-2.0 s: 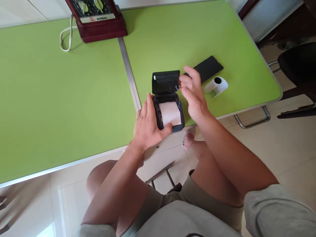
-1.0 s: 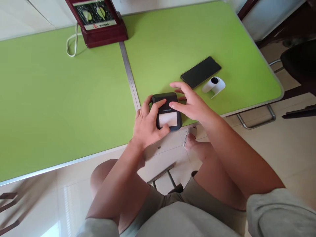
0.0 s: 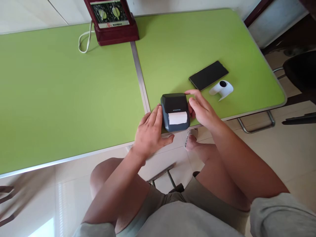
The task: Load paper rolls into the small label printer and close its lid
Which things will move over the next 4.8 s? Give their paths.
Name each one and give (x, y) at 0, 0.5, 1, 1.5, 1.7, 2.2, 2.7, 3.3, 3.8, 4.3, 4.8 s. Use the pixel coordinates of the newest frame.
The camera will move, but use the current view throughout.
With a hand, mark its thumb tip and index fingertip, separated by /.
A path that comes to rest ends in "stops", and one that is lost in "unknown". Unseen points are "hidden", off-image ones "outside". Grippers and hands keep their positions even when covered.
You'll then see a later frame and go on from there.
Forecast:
thick white paper roll with small core: hidden hidden (175, 109) (175, 108) (175, 107) (208, 93) (194, 92) (199, 92) stops
thin white paper roll with wide black core: (222, 88) (222, 88) (222, 88) (222, 88) (222, 88) (222, 88) (222, 88) (223, 87) (185, 101) (174, 106) (174, 105)
right hand: (186, 97)/(182, 96) (182, 103)/(179, 89) (185, 90)/(183, 83) (177, 107)/(170, 102) (177, 108)/(169, 99) (210, 85)/(198, 86) (190, 98)/(192, 89) (212, 91)/(224, 75) (185, 106)/(180, 89) (179, 103)/(176, 105) (180, 105)/(170, 103)

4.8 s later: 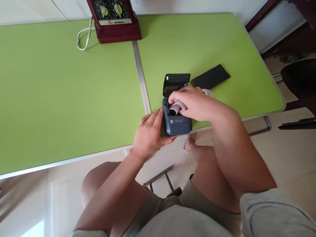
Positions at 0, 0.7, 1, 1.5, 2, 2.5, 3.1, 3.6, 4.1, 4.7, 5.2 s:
thin white paper roll with wide black core: (177, 107) (177, 101) (176, 115) (186, 97) (177, 103) (178, 109) (178, 119) hidden hidden hidden hidden
left hand: (175, 136)/(164, 109) (176, 136)/(164, 109) (179, 122)/(175, 105) (177, 111)/(166, 98) (167, 109)/(158, 96) (165, 106)/(160, 96) (173, 98)/(176, 92) (177, 109)/(169, 96) (177, 115)/(165, 101) (178, 136)/(164, 107) (178, 135)/(165, 108)
right hand: (182, 108)/(172, 105) (180, 101)/(175, 94) (176, 114)/(179, 108) (188, 105)/(191, 103) (183, 104)/(182, 105) (185, 108)/(186, 114) (187, 121)/(188, 128) (180, 108)/(196, 111) (184, 105)/(191, 115) (184, 109)/(192, 114) (182, 116)/(191, 115)

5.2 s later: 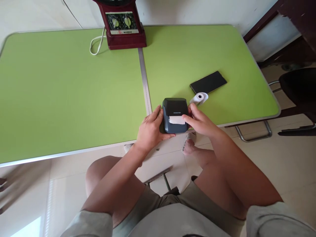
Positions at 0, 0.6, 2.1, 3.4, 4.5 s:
thick white paper roll with small core: (199, 99) (199, 99) (199, 99) (179, 102) (175, 113)
left hand: (175, 134)/(165, 108) (175, 135)/(164, 107) (176, 132)/(162, 106) (176, 134)/(163, 108) (174, 133)/(174, 116)
right hand: (179, 116)/(188, 115) (180, 100)/(184, 101) (215, 97)/(223, 82) (180, 106)/(177, 102) (178, 118)/(179, 121)

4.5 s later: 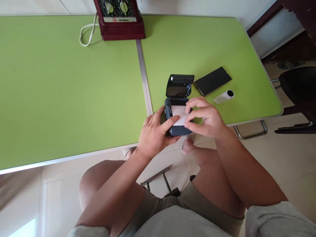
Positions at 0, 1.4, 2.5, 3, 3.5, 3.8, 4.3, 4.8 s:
thick white paper roll with small core: (179, 113) hidden (179, 109) (179, 109) (219, 102) (204, 97) stops
left hand: (177, 135)/(177, 117) (180, 134)/(165, 107) (181, 134)/(166, 110) (180, 135)/(167, 110) (181, 135)/(167, 110) (181, 136)/(166, 110) (184, 135)/(167, 110) (184, 135)/(166, 110)
right hand: (184, 119)/(185, 123) (192, 101)/(191, 97) (194, 96)/(197, 85) (179, 109)/(175, 106) (214, 100)/(218, 98) (194, 100)/(200, 96) (217, 98)/(230, 86) (216, 103)/(219, 96)

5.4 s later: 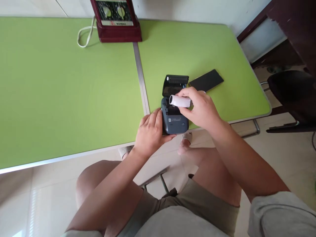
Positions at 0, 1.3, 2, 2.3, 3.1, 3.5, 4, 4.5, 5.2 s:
thin white paper roll with wide black core: (180, 101) hidden hidden hidden (177, 113) (177, 113) (175, 108) (225, 96) (219, 95)
left hand: (177, 133)/(163, 110) (173, 133)/(174, 120) (176, 132)/(163, 106) stops
right hand: (181, 105)/(175, 98) (188, 108)/(195, 118) (183, 105)/(191, 119) (184, 104)/(191, 118) (184, 104)/(195, 106) (179, 103)/(178, 102) (179, 109)/(171, 103) (214, 94)/(219, 96) (191, 102)/(189, 89)

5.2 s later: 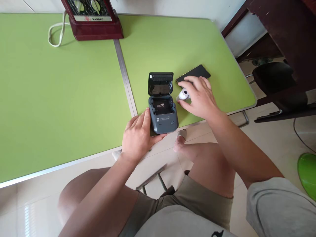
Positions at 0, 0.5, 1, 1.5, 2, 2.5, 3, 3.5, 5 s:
thick white paper roll with small core: (184, 94) (176, 101) (163, 103) (163, 112) hidden hidden hidden hidden (195, 98)
left hand: (169, 133)/(149, 107) (168, 134)/(150, 109) (168, 134)/(150, 109) (167, 134)/(161, 114) (165, 134)/(161, 117) (164, 134)/(159, 110) (167, 132)/(149, 107) (166, 133)/(152, 106) (167, 135)/(150, 109)
right hand: (180, 100)/(177, 86) (174, 104)/(172, 95) (165, 105)/(163, 103) (168, 117)/(170, 122) (181, 90)/(181, 83) (168, 109)/(165, 95) (175, 101)/(172, 96) unknown

